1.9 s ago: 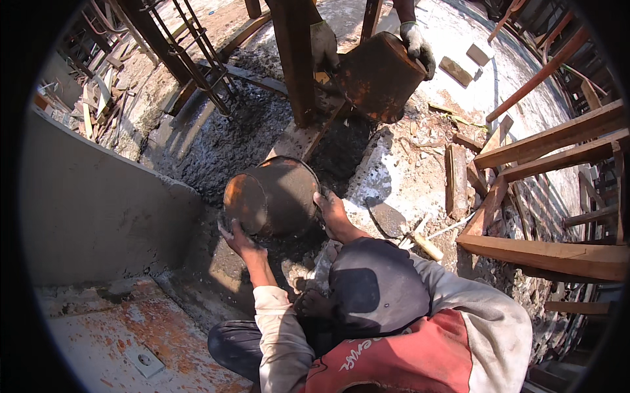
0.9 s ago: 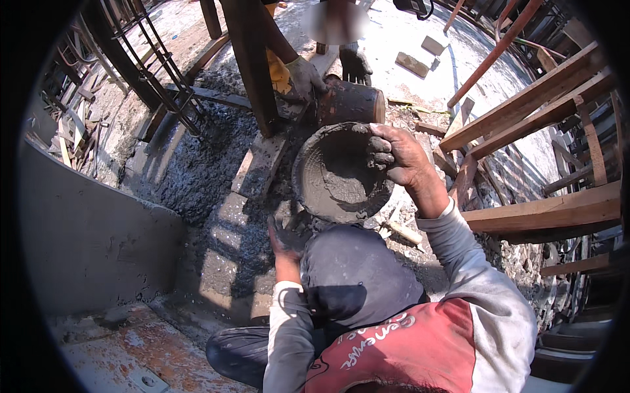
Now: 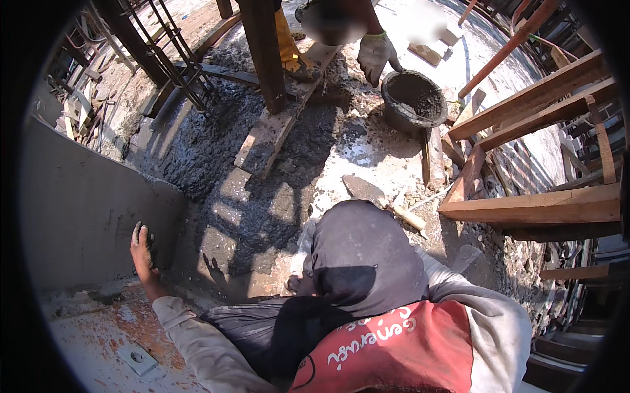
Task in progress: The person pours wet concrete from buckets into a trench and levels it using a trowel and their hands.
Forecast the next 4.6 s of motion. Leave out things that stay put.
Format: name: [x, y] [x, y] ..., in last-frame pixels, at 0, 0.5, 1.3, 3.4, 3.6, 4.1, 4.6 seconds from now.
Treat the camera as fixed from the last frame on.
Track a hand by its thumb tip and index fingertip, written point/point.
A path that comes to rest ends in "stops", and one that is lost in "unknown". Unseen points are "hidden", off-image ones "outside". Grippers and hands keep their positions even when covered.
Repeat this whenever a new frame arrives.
pointed trowel with wooden handle: [372, 196] [381, 173] [392, 145] [385, 93] [369, 88] [361, 63] [348, 71]
left hand: [144, 227]/[141, 222] [136, 247]/[133, 243] [137, 249]/[133, 243] [174, 269]/[164, 252] [174, 274]/[164, 258] [182, 277]/[169, 266] [188, 270]/[179, 254]
right hand: [353, 208]/[359, 199] [384, 201]/[388, 197] [377, 166]/[379, 164] [398, 135]/[403, 134] [385, 126]/[389, 123] [377, 87]/[381, 92] [375, 106]/[380, 102]

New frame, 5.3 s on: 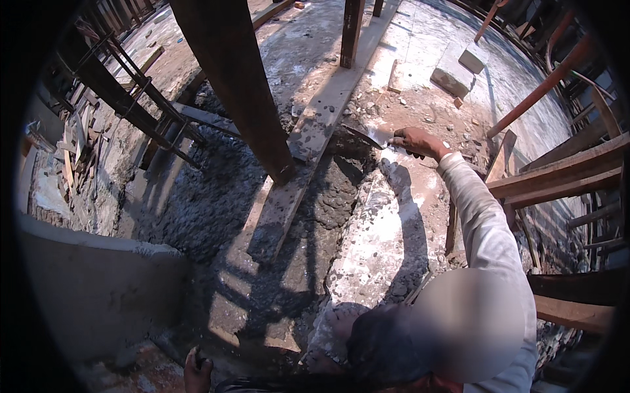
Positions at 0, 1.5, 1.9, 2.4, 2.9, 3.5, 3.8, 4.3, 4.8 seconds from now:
pointed trowel with wooden handle: [366, 139] [368, 128] [375, 124] [410, 142] [399, 163] [358, 275] [371, 270] [393, 259] [401, 219]
left hand: [210, 360]/[199, 348] [213, 360]/[202, 348] [214, 363]/[204, 352] [213, 365]/[202, 351] [199, 384]/[176, 364] [216, 387]/[193, 369] [212, 383]/[191, 367] [214, 384]/[194, 368] [203, 388]/[178, 370]
right hand: [393, 140]/[401, 144] [388, 135]/[393, 134] [392, 146]/[398, 147] [428, 167]/[432, 168] [421, 201]/[424, 183] [392, 252]/[381, 251] [433, 227]/[427, 224] [412, 224]/[403, 228] [439, 220]/[432, 208]

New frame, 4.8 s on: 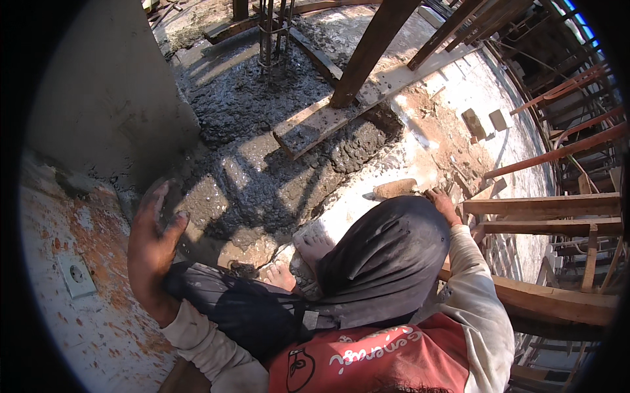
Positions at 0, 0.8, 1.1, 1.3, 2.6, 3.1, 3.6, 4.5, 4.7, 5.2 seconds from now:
pointed trowel with wooden handle: [398, 189] [387, 123] [379, 123] [377, 120] [302, 149] [286, 153] [266, 169] [301, 134] [295, 137] [314, 62]
left hand: [180, 216]/[165, 183] [109, 176]/[119, 152] [90, 198]/[97, 178] [96, 195]/[103, 177] [117, 188]/[115, 175] [121, 190]/[118, 178] [124, 183]/[122, 171] [119, 182]/[118, 168] [120, 183]/[119, 170] [131, 195]/[126, 183]
right hand: [426, 203]/[425, 191] [390, 158]/[397, 151] [385, 149]/[388, 147] [383, 150]/[389, 144] [316, 183]/[324, 179] [304, 173]/[310, 174] [289, 187]/[294, 185] [317, 176]/[325, 165] [315, 166]/[321, 160] [308, 64]/[306, 67]

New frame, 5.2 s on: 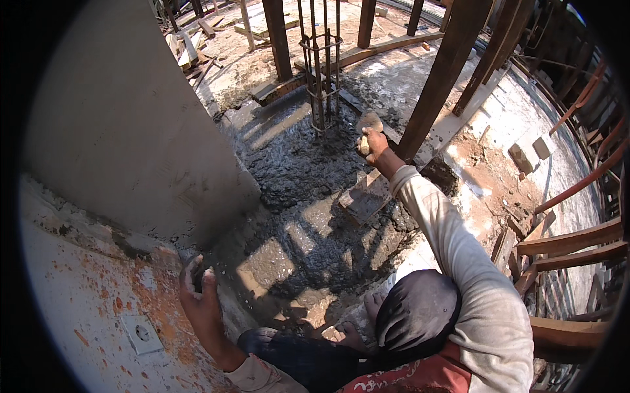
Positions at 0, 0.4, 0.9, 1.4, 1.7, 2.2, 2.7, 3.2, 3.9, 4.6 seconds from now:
pointed trowel with wooden handle: [369, 125] [367, 107] [367, 164] [345, 199] [280, 268] [340, 221] [343, 250] [348, 254] [334, 229] [282, 254]
left hand: [208, 272]/[199, 258] [215, 274]/[206, 260] [225, 267]/[213, 254] [201, 254]/[233, 216] [203, 257]/[233, 219] [232, 240]/[251, 222] [162, 324]/[155, 288] [202, 363]/[168, 311] [293, 329]/[289, 307] [287, 311]/[273, 295]
right hand: [364, 128]/[362, 130] [366, 101]/[366, 109] [384, 195]/[387, 184] [374, 263]/[371, 234] [341, 292]/[332, 272] [361, 262]/[366, 247] [373, 282]/[368, 268] [377, 285]/[375, 269] [354, 258]/[357, 248] [308, 267]/[313, 256]

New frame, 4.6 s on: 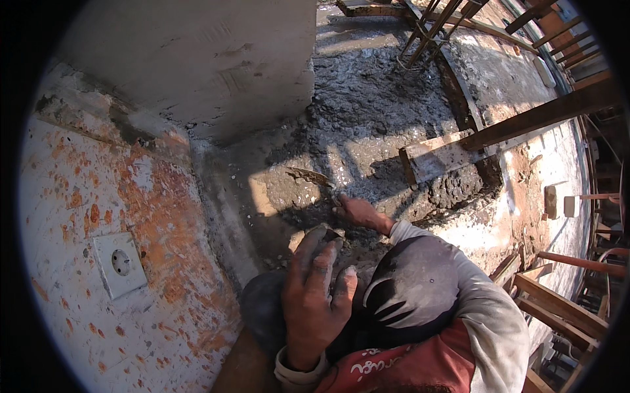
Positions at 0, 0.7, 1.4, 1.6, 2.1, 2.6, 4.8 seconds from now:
pointed trowel with wooden handle: [312, 178] [404, 192] [401, 194] [431, 192] [355, 216] [354, 234] [514, 320]
left hand: [345, 272]/[334, 246] [363, 273]/[346, 245] [345, 278]/[325, 248] [324, 281]/[303, 249] [298, 297]/[293, 256] [289, 310]/[282, 260] [61, 264]/[46, 168]
right hand: [337, 204]/[344, 192] [397, 206]/[401, 202] [408, 217]/[412, 212] [424, 207]/[425, 209] [373, 234]/[374, 232] [362, 237]/[366, 234] [550, 280]/[552, 266]

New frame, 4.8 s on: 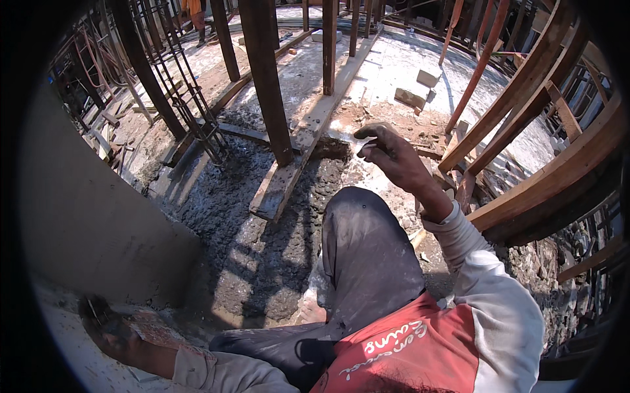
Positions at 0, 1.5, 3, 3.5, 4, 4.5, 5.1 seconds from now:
black bucket with wire handle: hidden hidden hidden hidden [335, 66] [338, 153] [254, 233]
left hand: [96, 325]/[83, 304] [108, 300]/[108, 286] [239, 220]/[246, 215] [246, 220]/[253, 215] [305, 172]/[325, 170] [332, 177]/[358, 170] [228, 251]/[218, 249]
right hand: [366, 151]/[363, 143] [342, 108]/[345, 106] [334, 204]/[333, 194] [338, 203]/[334, 194] [342, 15]/[343, 22] [333, 90]/[327, 96] [283, 219]/[287, 211]

